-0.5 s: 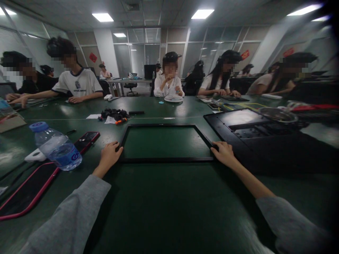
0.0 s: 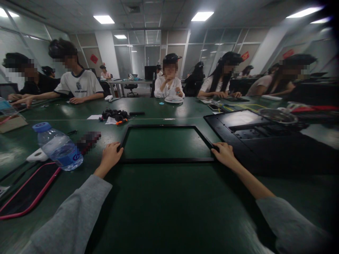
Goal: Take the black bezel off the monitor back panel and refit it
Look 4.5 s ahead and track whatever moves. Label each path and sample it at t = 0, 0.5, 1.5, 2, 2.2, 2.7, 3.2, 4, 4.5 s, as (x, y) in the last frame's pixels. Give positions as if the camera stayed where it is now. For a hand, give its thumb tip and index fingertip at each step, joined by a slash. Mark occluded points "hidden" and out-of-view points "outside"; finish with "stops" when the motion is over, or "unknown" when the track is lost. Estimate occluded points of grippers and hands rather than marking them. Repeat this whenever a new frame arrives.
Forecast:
black monitor bezel: (165, 143) (166, 140) (168, 141) (166, 135) (169, 128) (167, 102) (176, 118) (171, 136) (168, 136)
black monitor back panel: (263, 140) (263, 140) (263, 140) (243, 139) (235, 139) (216, 138) (166, 139) stops
left hand: (122, 148)/(121, 144) (121, 147)/(122, 143) (138, 159)/(135, 156) (134, 153)/(131, 151) (133, 151)/(130, 149) (127, 142)/(124, 141) (131, 146)/(126, 144) (131, 153)/(128, 149) (121, 147)/(119, 139)

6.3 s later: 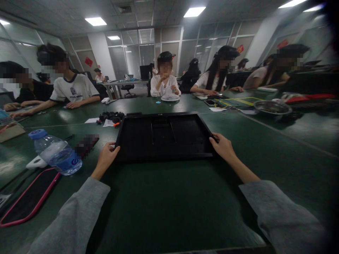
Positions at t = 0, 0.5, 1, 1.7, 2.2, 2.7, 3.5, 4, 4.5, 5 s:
black monitor bezel: (164, 137) (163, 137) (163, 137) (162, 138) (162, 138) (161, 138) (174, 137) (243, 128) (251, 121) (262, 109)
black monitor back panel: (164, 138) (163, 138) (163, 138) (162, 139) (162, 139) (161, 139) (174, 137) (243, 130) (253, 132) (268, 135)
left hand: (119, 146)/(115, 144) (119, 143)/(113, 136) (131, 150)/(131, 142) (131, 150)/(132, 143) (121, 146)/(118, 147) (115, 142)/(116, 148) unknown
right hand: (210, 138)/(210, 134) (208, 134)/(215, 123) (194, 143)/(191, 135) (195, 141)/(192, 136) (206, 138)/(205, 131) (207, 143)/(206, 135) (217, 138)/(216, 131) (278, 148)/(303, 149) unknown

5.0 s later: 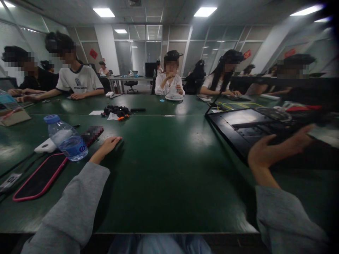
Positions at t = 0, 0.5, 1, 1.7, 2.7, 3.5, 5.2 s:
black monitor bezel: (265, 113) (207, 111) (178, 120) (171, 118) (169, 121) (166, 138) (168, 136)
left hand: (121, 138)/(122, 139) (118, 131)/(112, 124) (125, 133)/(121, 131) (123, 132)/(119, 138) (124, 137)/(123, 132) (127, 140)/(127, 135) (137, 152)/(134, 149)
right hand: (249, 145)/(285, 134) (233, 135)/(258, 122) (231, 134)/(244, 123) (218, 134)/(219, 132) (213, 140)/(214, 135) (209, 144)/(209, 140) unknown

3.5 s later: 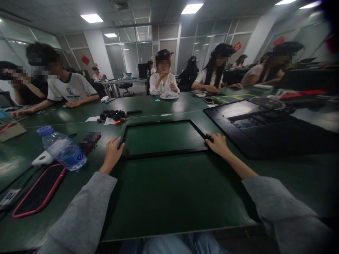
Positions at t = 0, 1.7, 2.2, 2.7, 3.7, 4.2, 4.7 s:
black monitor bezel: (163, 138) (164, 136) (176, 125) (164, 116) (169, 131) stops
black monitor back panel: (262, 128) (262, 128) (231, 130) (199, 132) (166, 133) stops
left hand: (124, 143)/(124, 139) (135, 155)/(133, 152) (134, 150)/(132, 148) (131, 147)/(129, 145) (136, 151)/(134, 146) (125, 142)/(122, 136) (121, 142)/(121, 140)

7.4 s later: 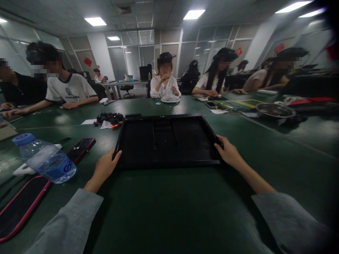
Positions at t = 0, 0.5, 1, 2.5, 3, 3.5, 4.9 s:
black monitor bezel: (167, 140) (168, 141) (167, 149) hidden (240, 121) (169, 146) (166, 149)
black monitor back panel: (167, 141) (168, 142) (167, 150) hidden (285, 145) stops
left hand: (121, 152)/(119, 152) (120, 150)/(120, 150) (114, 149)/(114, 158) (110, 149)/(115, 153) (112, 149)/(116, 150) (116, 152)/(115, 142) (133, 173)/(130, 167)

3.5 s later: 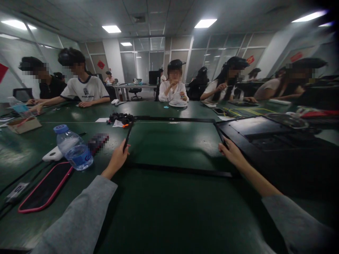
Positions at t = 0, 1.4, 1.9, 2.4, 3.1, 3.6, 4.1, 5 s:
black monitor bezel: (177, 146) (174, 149) (175, 143) (174, 122) (178, 134) (178, 138) (179, 143) (173, 142)
black monitor back panel: (278, 147) (278, 147) (263, 150) (249, 152) (179, 139) (180, 143) (180, 143) (174, 142)
left hand: (128, 147)/(128, 138) (144, 167)/(141, 162) (142, 162)/(138, 159) (136, 152)/(133, 151) (142, 157)/(138, 154) (152, 168)/(148, 163) (140, 153)/(133, 144) (128, 149)/(127, 146)

